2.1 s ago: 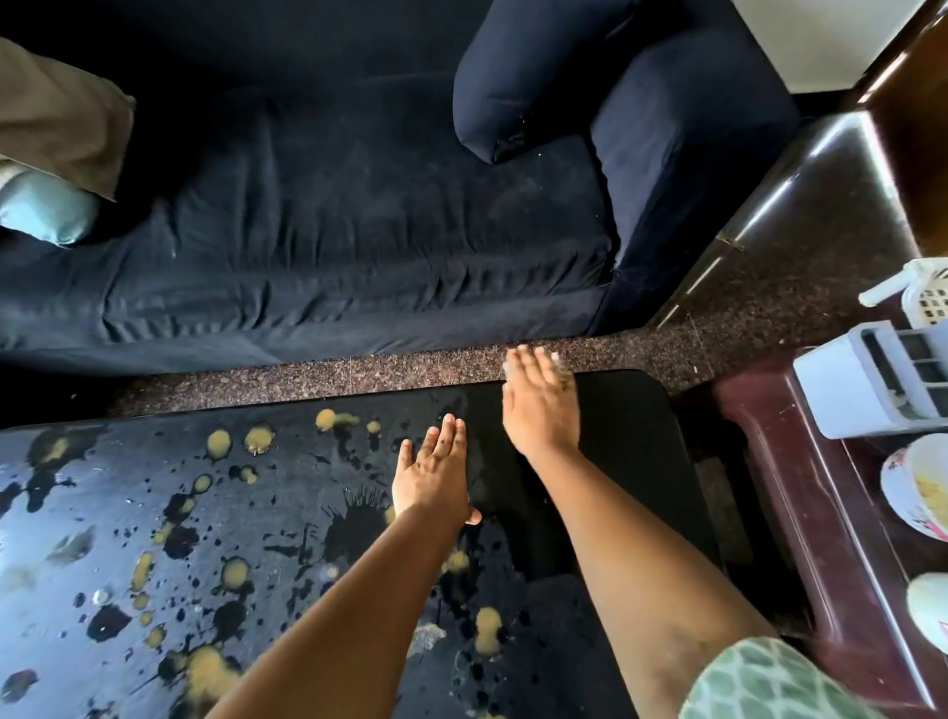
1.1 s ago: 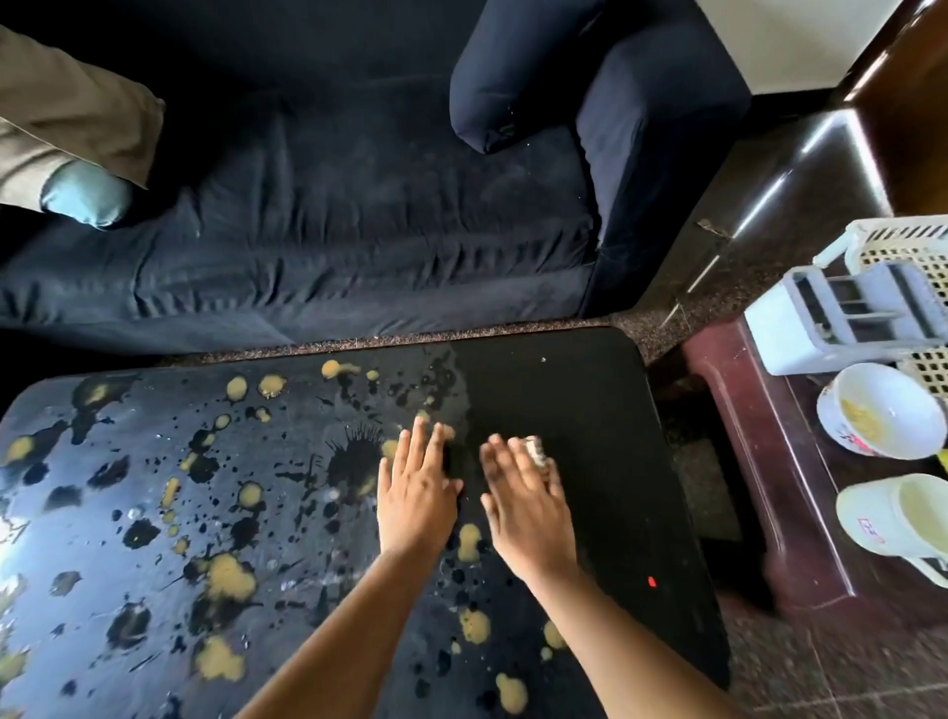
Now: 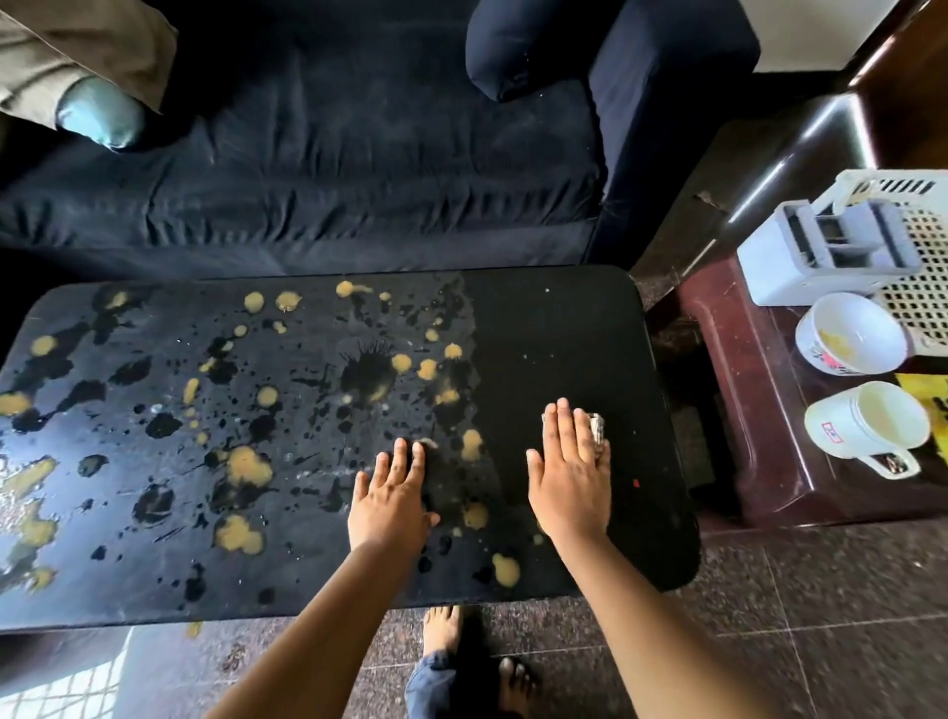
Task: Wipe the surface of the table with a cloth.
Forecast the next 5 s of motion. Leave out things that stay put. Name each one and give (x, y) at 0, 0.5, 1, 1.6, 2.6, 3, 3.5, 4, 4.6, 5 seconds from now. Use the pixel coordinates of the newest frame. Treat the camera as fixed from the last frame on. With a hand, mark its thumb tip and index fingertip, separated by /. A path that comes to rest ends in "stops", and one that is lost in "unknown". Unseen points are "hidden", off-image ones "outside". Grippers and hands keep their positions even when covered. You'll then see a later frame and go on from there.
checkered cloth: (595, 430) (576, 447) (560, 477) (549, 512) (522, 519) (470, 522) (443, 522) (432, 519) (512, 470) (470, 451)
left hand: (435, 505)/(412, 434) (434, 504)/(411, 436) (434, 506)/(412, 439) (432, 506)/(411, 441) (433, 510)/(415, 438) (392, 584)/(385, 457) (394, 579)/(373, 457) (364, 589)/(366, 458) (364, 594)/(356, 452) (361, 594)/(363, 444)
right hand: (535, 452)/(553, 415) (512, 472)/(531, 430) (502, 512)/(516, 463) (507, 566)/(507, 514) (464, 574)/(486, 514) (406, 574)/(432, 513) (388, 576)/(402, 518) (381, 570)/(391, 514) (454, 500)/(473, 457) (426, 491)/(437, 445)

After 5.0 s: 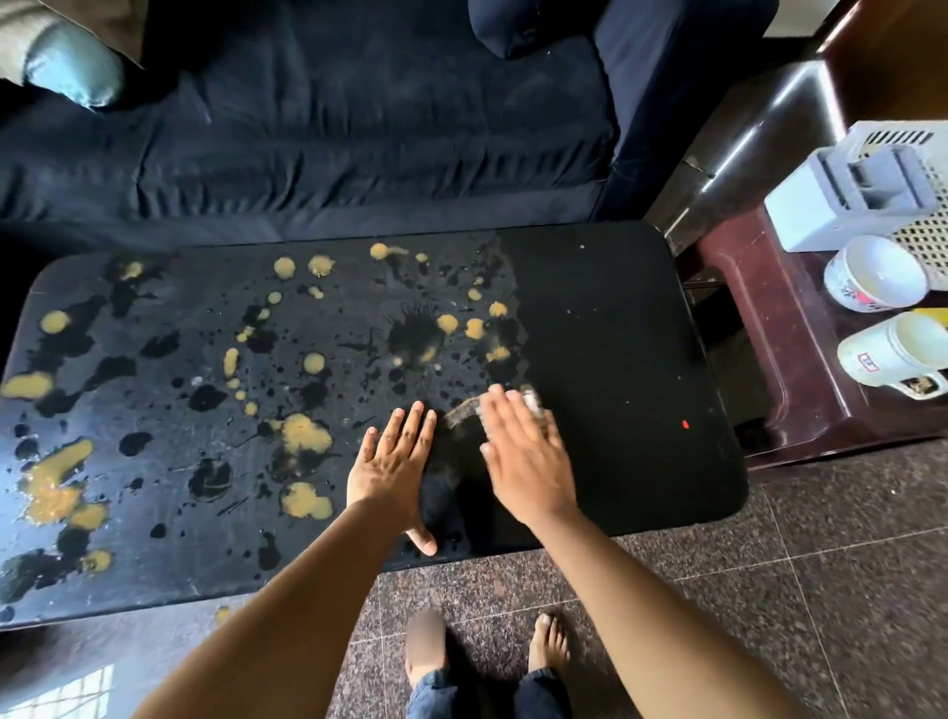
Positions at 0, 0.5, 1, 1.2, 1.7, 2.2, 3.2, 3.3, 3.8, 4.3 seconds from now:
checkered cloth: (530, 403) (527, 385) (523, 371) (558, 372) (560, 362) (540, 339) (490, 304) (517, 298) (539, 291) (538, 272)
left hand: (439, 547)/(426, 403) (441, 547)/(426, 403) (450, 468)/(429, 390) (433, 444)/(426, 387) (430, 444)/(415, 384) (425, 443)/(417, 397) (416, 403)/(382, 296) (416, 404)/(383, 297) (412, 403)/(381, 289) (413, 403)/(381, 286)
right hand: (491, 444)/(495, 400) (488, 425)/(493, 383) (486, 411)/(488, 368) (493, 389)/(518, 348) (493, 370)/(524, 336) (479, 361)/(503, 325) (450, 348)/(454, 304) (477, 335)/(484, 297) (487, 311)/(506, 281) (487, 294)/(505, 260)

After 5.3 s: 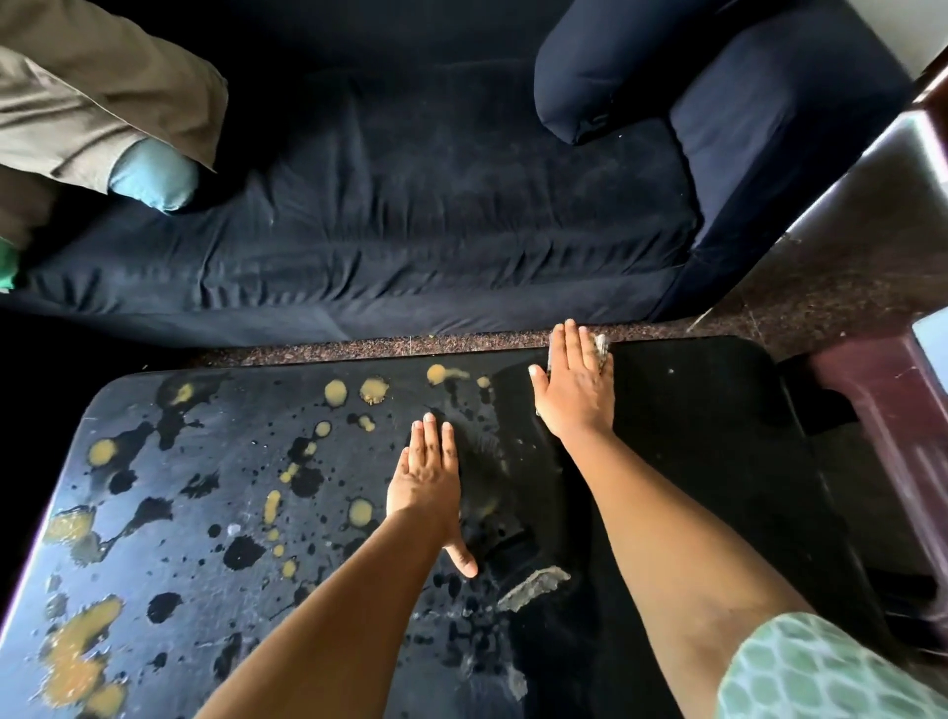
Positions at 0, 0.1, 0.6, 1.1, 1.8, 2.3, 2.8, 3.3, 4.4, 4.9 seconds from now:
checkered cloth: (600, 347) (546, 343) (503, 353) (505, 377) (583, 436) (546, 466) (509, 501) (535, 533) (597, 479) (555, 535)
left hand: (472, 572)/(442, 419) (470, 568)/(440, 419) (471, 568)/(440, 418) (474, 569)/(438, 419) (478, 565)/(426, 426) (448, 591)/(426, 444) stops
right hand: (537, 365)/(562, 324) (494, 375)/(508, 329) (459, 394)/(465, 346) (475, 431)/(471, 385) (518, 464)/(540, 423) (483, 505)/(502, 456) (463, 558)/(466, 500) (498, 598)/(496, 538) (530, 485)/(558, 447) (483, 560)/(508, 510)

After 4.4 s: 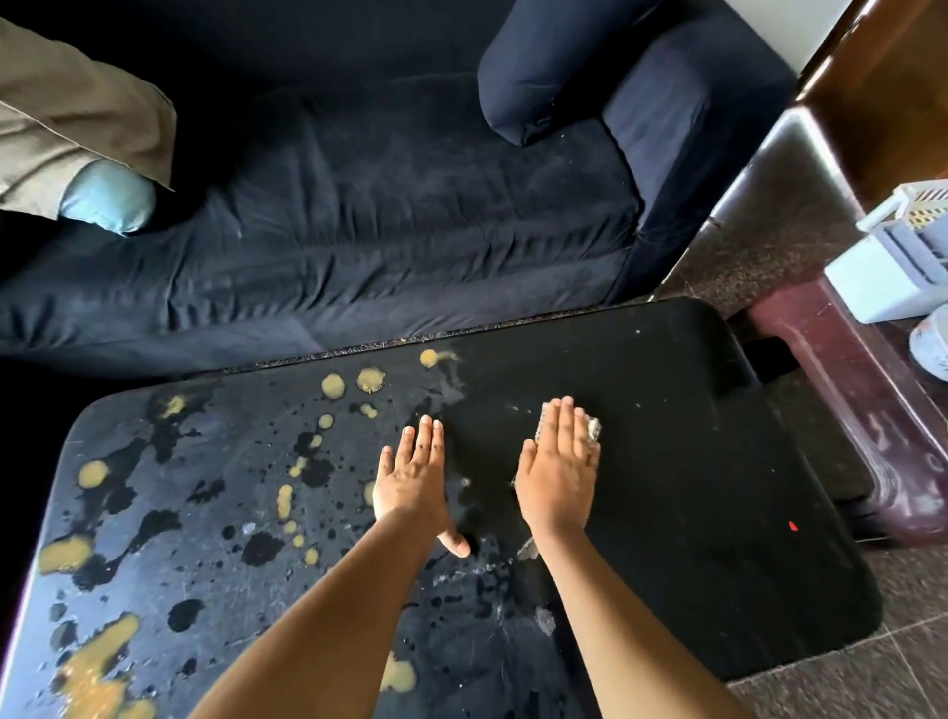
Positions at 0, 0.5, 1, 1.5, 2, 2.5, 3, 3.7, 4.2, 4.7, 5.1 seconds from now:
checkered cloth: (591, 430) (561, 484) (531, 537) (503, 596) (532, 627) (538, 615) (531, 602) (508, 574) (516, 509) (485, 467) (465, 508)
left hand: (467, 553)/(429, 417) (467, 552)/(428, 416) (464, 536)/(405, 448) (419, 623)/(422, 554) (426, 625)/(424, 553) (426, 620)/(423, 551) (369, 659)/(353, 583) (332, 679)/(326, 622) (346, 567)/(349, 507) (353, 510)/(355, 458) (378, 517)/(378, 462)
right hand: (532, 444)/(551, 409) (500, 517)/(515, 471) (480, 599)/(486, 538) (475, 680)/(463, 610) (500, 715)/(490, 640) (488, 687)/(487, 617) (476, 656)/(489, 589) (459, 628)/(464, 567) (458, 540)/(480, 493) (420, 503)/(442, 460) (461, 501)/(517, 457)

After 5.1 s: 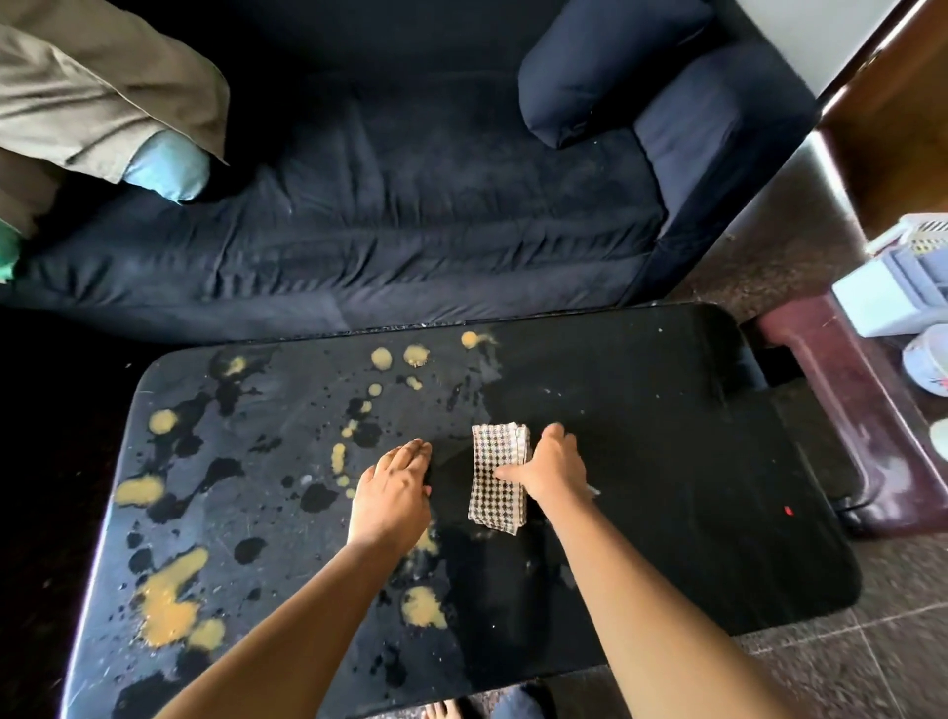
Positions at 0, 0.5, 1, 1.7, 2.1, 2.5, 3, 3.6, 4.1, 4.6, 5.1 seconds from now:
checkered cloth: (499, 476) (553, 417) (448, 418) (494, 420) (514, 314) (492, 328) (453, 341) (450, 378) (488, 409) (476, 366) (448, 358)
left hand: (425, 476)/(426, 428) (447, 440)/(441, 397) (419, 430)/(416, 395) (420, 423)/(426, 392) (428, 411)/(427, 383) (433, 426)/(422, 396) (433, 425)/(422, 394) (430, 427)/(422, 395) (428, 424)/(420, 387) (405, 417)/(388, 372) (376, 415)/(339, 366)
right hand: (497, 468)/(547, 434) (552, 418)/(571, 407) (475, 443)/(461, 442) (522, 429)/(501, 406) (523, 327)/(526, 309) (506, 340)/(495, 320) (469, 359)/(463, 331) (452, 372)/(454, 374) (507, 408)/(519, 363) (478, 387)/(495, 345) (440, 378)/(460, 339)

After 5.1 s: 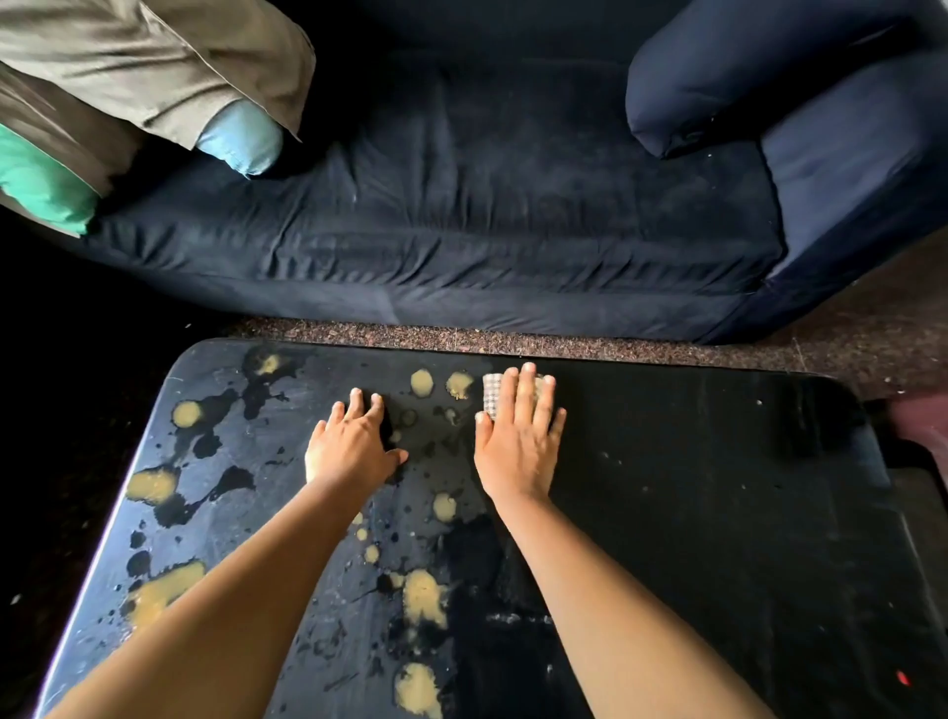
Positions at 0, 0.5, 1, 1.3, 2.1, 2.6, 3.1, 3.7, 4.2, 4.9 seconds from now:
checkered cloth: (496, 394) (449, 454) (487, 466) (423, 521) (451, 542) (498, 527) (519, 532) (414, 637) (459, 671) (426, 703)
left hand: (406, 447)/(375, 383) (414, 478)/(375, 386) (414, 478)/(376, 387) (413, 475)/(376, 386) (413, 475)/(376, 387) (413, 475)/(377, 387) (413, 473)/(376, 386) (378, 664)/(366, 577) outside/(350, 593) outside/(350, 597)
right hand: (484, 417)/(514, 374) (458, 491)/(464, 430) (491, 502)/(502, 447) (433, 562)/(431, 499) (452, 587)/(462, 521) (500, 568)/(519, 510) (516, 564)/(544, 514) (429, 684)/(429, 611) outside/(476, 648) outside/(439, 680)

